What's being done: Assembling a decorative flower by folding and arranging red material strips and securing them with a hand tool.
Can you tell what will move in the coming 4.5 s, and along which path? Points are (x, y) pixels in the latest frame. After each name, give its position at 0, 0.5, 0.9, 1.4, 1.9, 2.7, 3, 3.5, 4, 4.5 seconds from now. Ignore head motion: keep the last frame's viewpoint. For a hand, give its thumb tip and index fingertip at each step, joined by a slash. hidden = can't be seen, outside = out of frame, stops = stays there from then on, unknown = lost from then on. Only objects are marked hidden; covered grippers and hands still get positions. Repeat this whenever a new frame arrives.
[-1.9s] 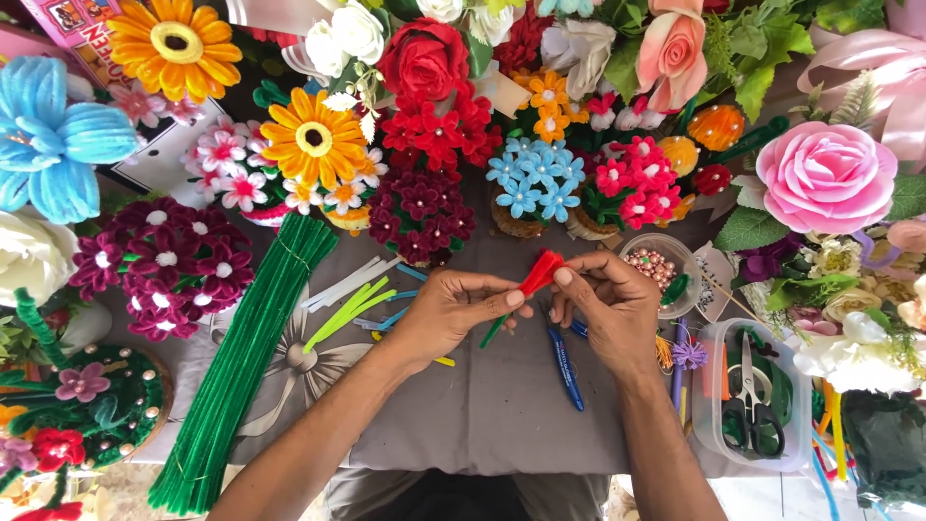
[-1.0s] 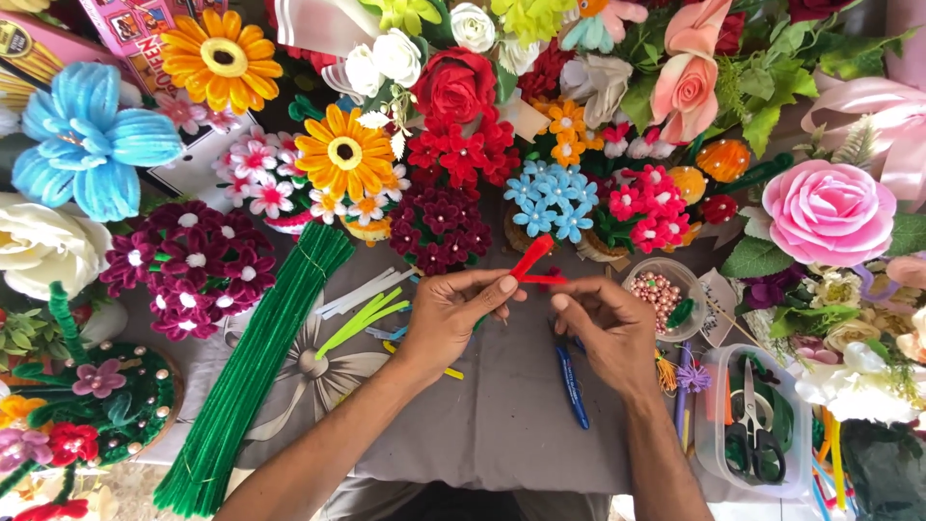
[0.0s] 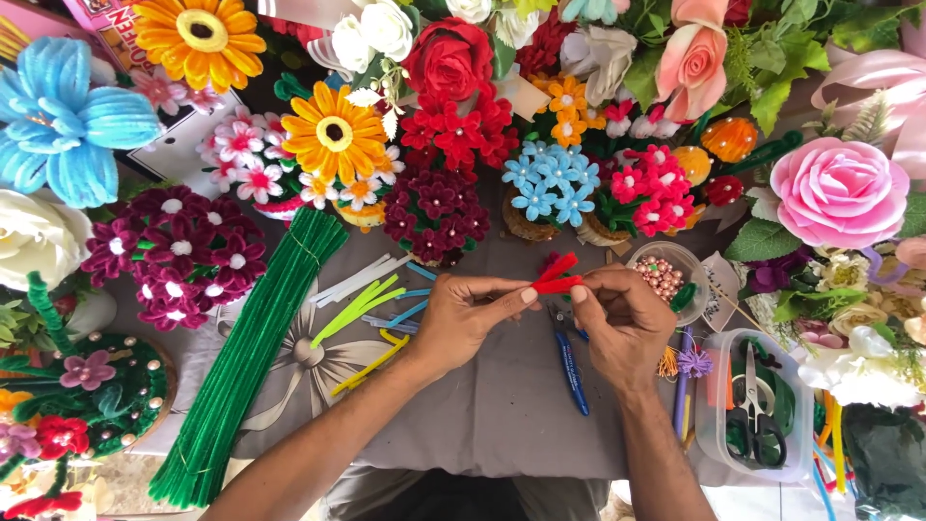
red pipe-cleaner flower with green stem: (548, 285) (551, 288) (551, 291) (539, 281) (524, 284) (524, 284) (530, 287) (537, 289) (536, 285) (530, 274)
left hand: (537, 296)/(537, 283) (539, 304)/(545, 282) (538, 299)/(544, 294) (525, 287)/(530, 284) (519, 277)/(529, 276) (521, 277)/(529, 275) (526, 282)/(537, 282) (529, 296)/(540, 296) (523, 293)/(534, 287) (515, 284)/(526, 279)
right hand: (578, 285)/(580, 282) (572, 286)/(574, 286) (564, 288)/(568, 283) (557, 295)/(563, 292) (506, 344)/(514, 339) (561, 282)/(567, 259) (554, 278)/(559, 262) (565, 277)/(571, 263) (566, 293)/(577, 280) (537, 325)/(548, 319)

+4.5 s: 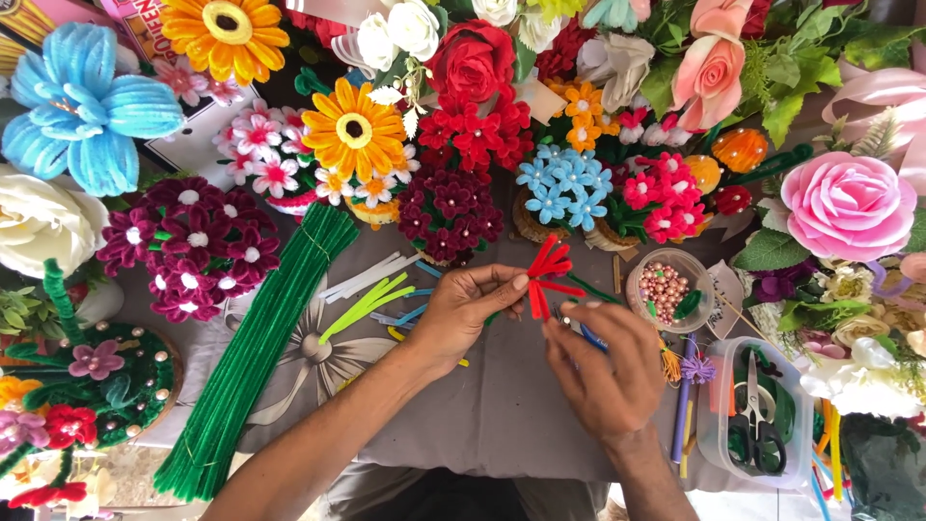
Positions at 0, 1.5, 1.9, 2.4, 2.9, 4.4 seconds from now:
red pipe-cleaner flower with green stem: (540, 276) (547, 313) (546, 313) (546, 319) (550, 340) (543, 327)
left hand: (524, 286)/(534, 282) (546, 320)/(557, 316) (540, 321)/(545, 311) (542, 329)/(543, 320) (545, 350)/(542, 345) (539, 310)/(539, 322)
right hand: (547, 327)/(558, 322) (557, 327)/(565, 296) (576, 306)/(576, 298) (560, 329)/(571, 283) (555, 304)/(558, 327) (552, 335)/(552, 330)

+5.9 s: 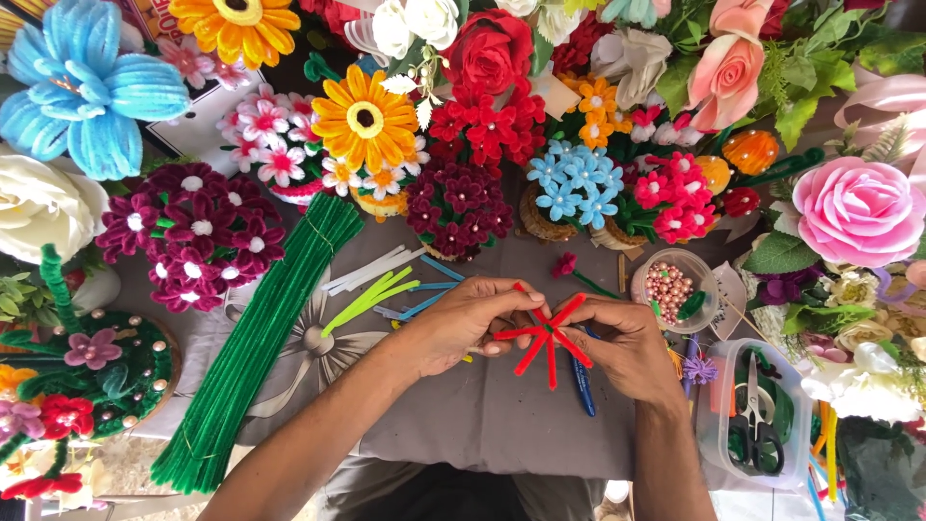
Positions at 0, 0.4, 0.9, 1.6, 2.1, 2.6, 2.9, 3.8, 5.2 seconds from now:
red pipe-cleaner flower with green stem: (548, 329) (567, 298) (555, 287) (559, 291) (559, 295) (558, 298) (544, 298) (541, 297) (576, 284)
left hand: (542, 301)/(548, 309) (549, 296)/(555, 287) (544, 299)/(548, 280) (551, 301)/(551, 283) (553, 301)/(553, 287) (561, 305)/(560, 273) (551, 285)/(547, 282) (534, 283)/(540, 297) unknown
right hand: (557, 335)/(555, 331) (568, 309)/(570, 302) (557, 296)/(561, 287) (558, 295)/(565, 291) (562, 295)/(565, 293) (553, 301)/(561, 299) (545, 302)/(549, 299) (547, 301)/(553, 299) (582, 285)/(587, 287)

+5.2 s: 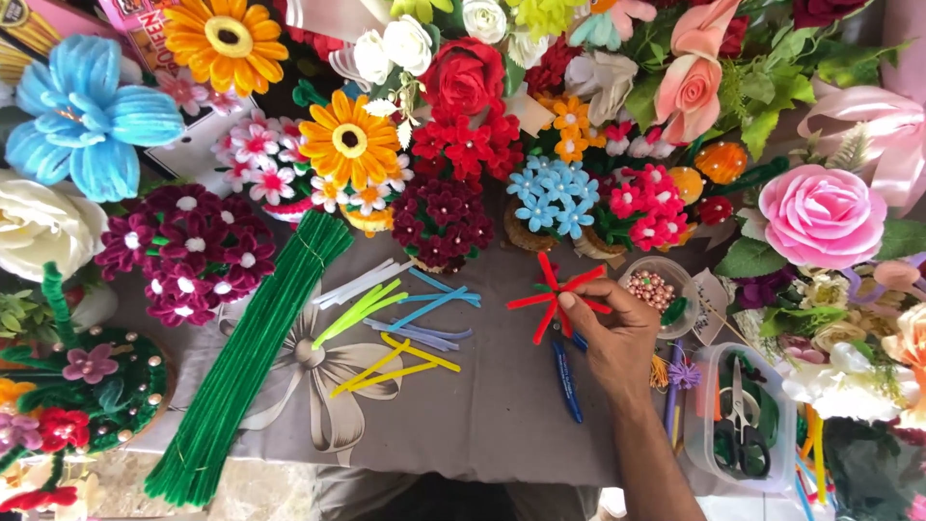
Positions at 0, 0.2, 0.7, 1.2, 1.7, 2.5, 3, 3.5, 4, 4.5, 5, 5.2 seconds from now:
red pipe-cleaner flower with green stem: (557, 295) (555, 297) (549, 300) (557, 296) (535, 300) (540, 302) (533, 309) (530, 300) (537, 311) stops
right hand: (563, 296)/(568, 298) (564, 294)/(570, 297) (555, 298)/(562, 299) (564, 299)/(567, 298) (540, 305)/(544, 291) (559, 297)/(555, 289) (557, 300)/(553, 291) (558, 322)/(555, 302) (557, 318)/(558, 309) (557, 319)/(570, 312) (551, 315)/(558, 315) (553, 313)/(553, 316)

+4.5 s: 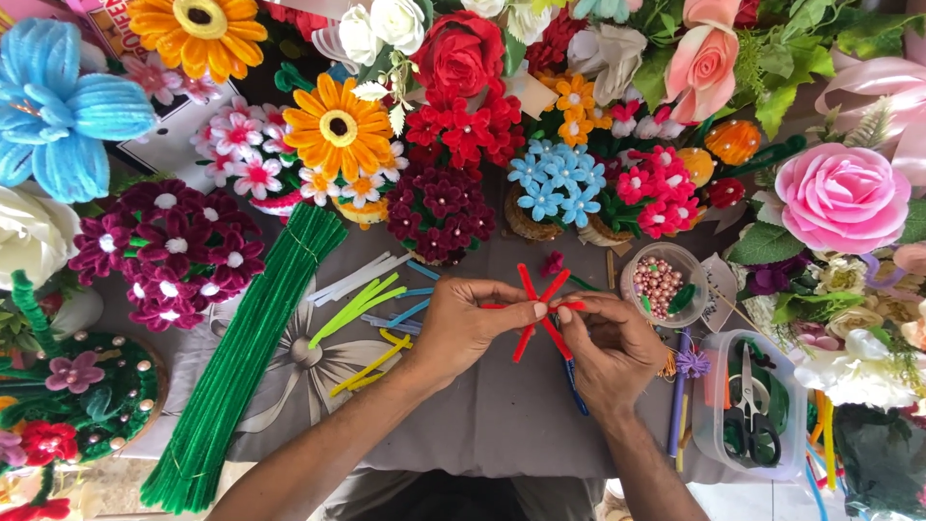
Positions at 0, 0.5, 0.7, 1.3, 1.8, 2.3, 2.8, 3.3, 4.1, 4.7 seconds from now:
right hand: (562, 308)/(575, 301) (555, 305)/(563, 304) (558, 303)/(558, 306) (546, 312)/(550, 305) (543, 314)/(548, 309) (543, 312)/(546, 310) (540, 314)/(543, 311) (543, 321)/(543, 306) (569, 326)/(544, 321) (555, 325)/(542, 320)

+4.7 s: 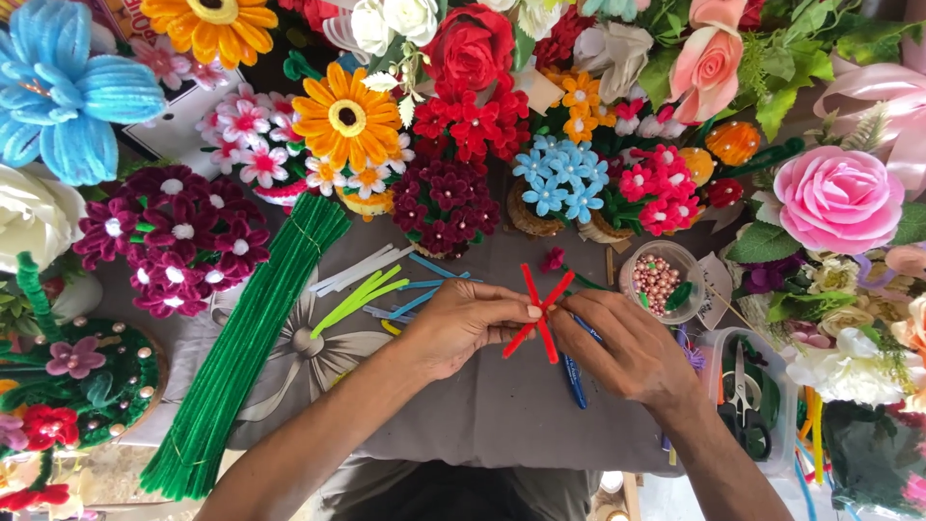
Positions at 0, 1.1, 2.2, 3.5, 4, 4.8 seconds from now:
red pipe-cleaner flower with green stem: (540, 311) (535, 307) (533, 298) (541, 315) (540, 309) (542, 292)
left hand: (534, 315)/(539, 305) (534, 312)/(535, 300) (530, 305)/(529, 295) (542, 327)/(539, 308) (544, 314)/(539, 307) (536, 294)/(539, 281)
right hand: (558, 320)/(546, 315) (556, 324)/(549, 309) (566, 315)/(556, 319) (555, 319)/(551, 298) (552, 307)/(551, 291) (558, 297)/(556, 282)

